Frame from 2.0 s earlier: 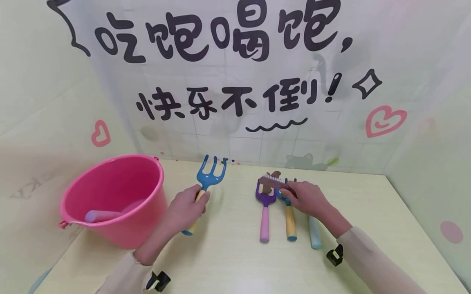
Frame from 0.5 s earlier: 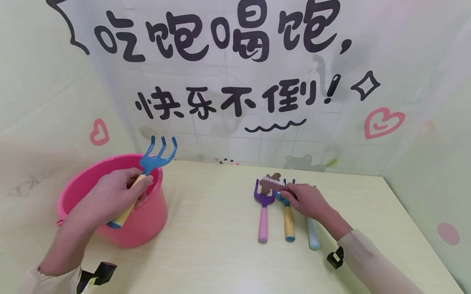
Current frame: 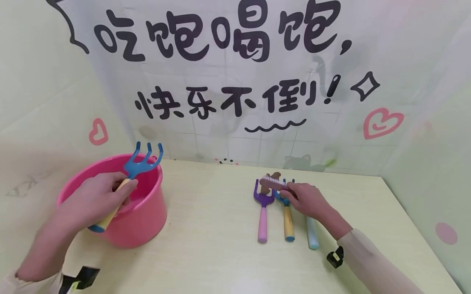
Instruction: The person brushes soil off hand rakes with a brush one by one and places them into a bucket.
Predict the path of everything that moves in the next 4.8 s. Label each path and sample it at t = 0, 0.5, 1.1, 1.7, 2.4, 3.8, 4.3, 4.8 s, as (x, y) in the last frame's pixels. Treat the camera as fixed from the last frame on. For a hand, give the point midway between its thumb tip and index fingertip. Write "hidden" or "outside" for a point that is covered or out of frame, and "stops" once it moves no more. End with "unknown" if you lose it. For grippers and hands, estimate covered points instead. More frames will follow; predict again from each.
blue hand rake with yellow handle: (127, 182) (114, 185) (112, 188) (117, 195) (118, 197) hidden hidden (116, 213)
left hand: (127, 191) (114, 197) (113, 199) stops

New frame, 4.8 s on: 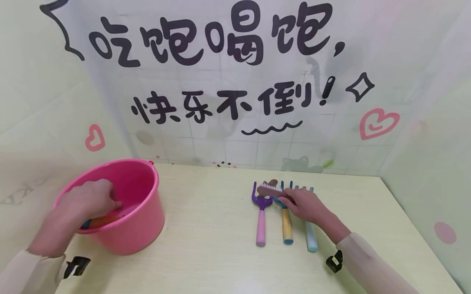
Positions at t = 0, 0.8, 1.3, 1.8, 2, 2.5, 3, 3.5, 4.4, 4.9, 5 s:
left hand: (110, 206) (142, 174) (197, 200) (232, 216) (238, 219) (250, 223) (255, 222) (259, 220) (254, 220) stops

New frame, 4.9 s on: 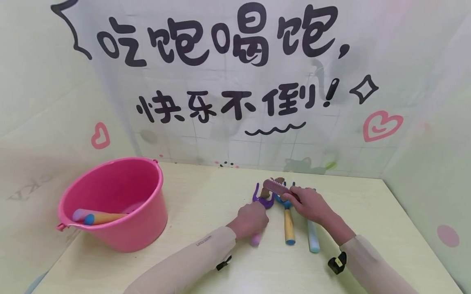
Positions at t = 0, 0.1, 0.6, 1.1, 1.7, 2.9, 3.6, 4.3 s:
purple hand rake with pink handle: (261, 212) (260, 213) (254, 209) (243, 206) (231, 207) (230, 212) stops
brown brush with white bristles: (282, 189) (282, 189) (282, 187) (282, 188) (278, 192) (250, 190) (242, 192) (247, 185)
left hand: (255, 222) (255, 223) (248, 219) (238, 210) (227, 210) (229, 215) stops
right hand: (282, 200) (282, 199) (282, 197) (282, 197) (279, 201) (250, 198) (241, 199) (245, 193)

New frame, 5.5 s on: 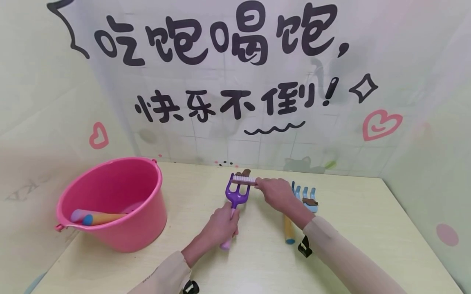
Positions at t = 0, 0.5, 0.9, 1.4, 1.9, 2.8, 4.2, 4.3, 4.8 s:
purple hand rake with pink handle: (233, 211) (232, 213) (229, 213) (219, 210) (213, 206) (195, 196) (167, 183) (162, 182) (134, 185)
brown brush with white bristles: (250, 181) (254, 176) (257, 174) (262, 177) (270, 180) (284, 186) stops
left hand: (232, 213) (231, 215) (228, 216) (218, 214) (212, 208) (195, 200) (171, 189) (166, 189) (137, 193)
right hand: (250, 188) (255, 183) (258, 182) (263, 186) (270, 189) (285, 195) stops

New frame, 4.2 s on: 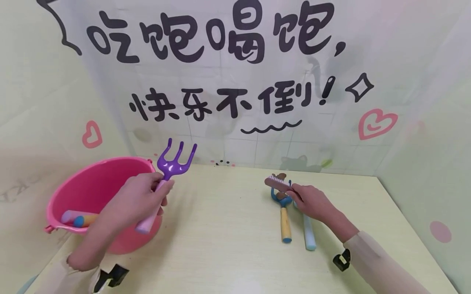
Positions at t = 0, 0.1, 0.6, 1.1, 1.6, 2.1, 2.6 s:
purple hand rake with pink handle: (163, 183) (158, 182) (129, 185) (110, 189) (104, 192) (98, 195) (102, 198)
left hand: (167, 189) (161, 189) (132, 193) (114, 197) (108, 200) (102, 205) (103, 206)

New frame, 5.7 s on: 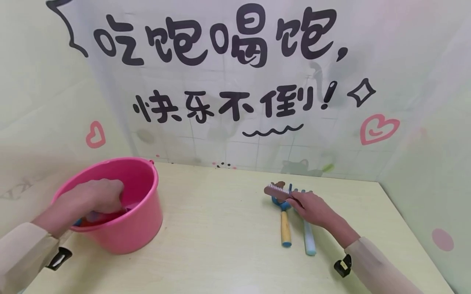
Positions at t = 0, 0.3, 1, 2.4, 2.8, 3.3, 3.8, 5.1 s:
brown brush with white bristles: (283, 194) (283, 195) (284, 192) (284, 192) (284, 191) (287, 189) stops

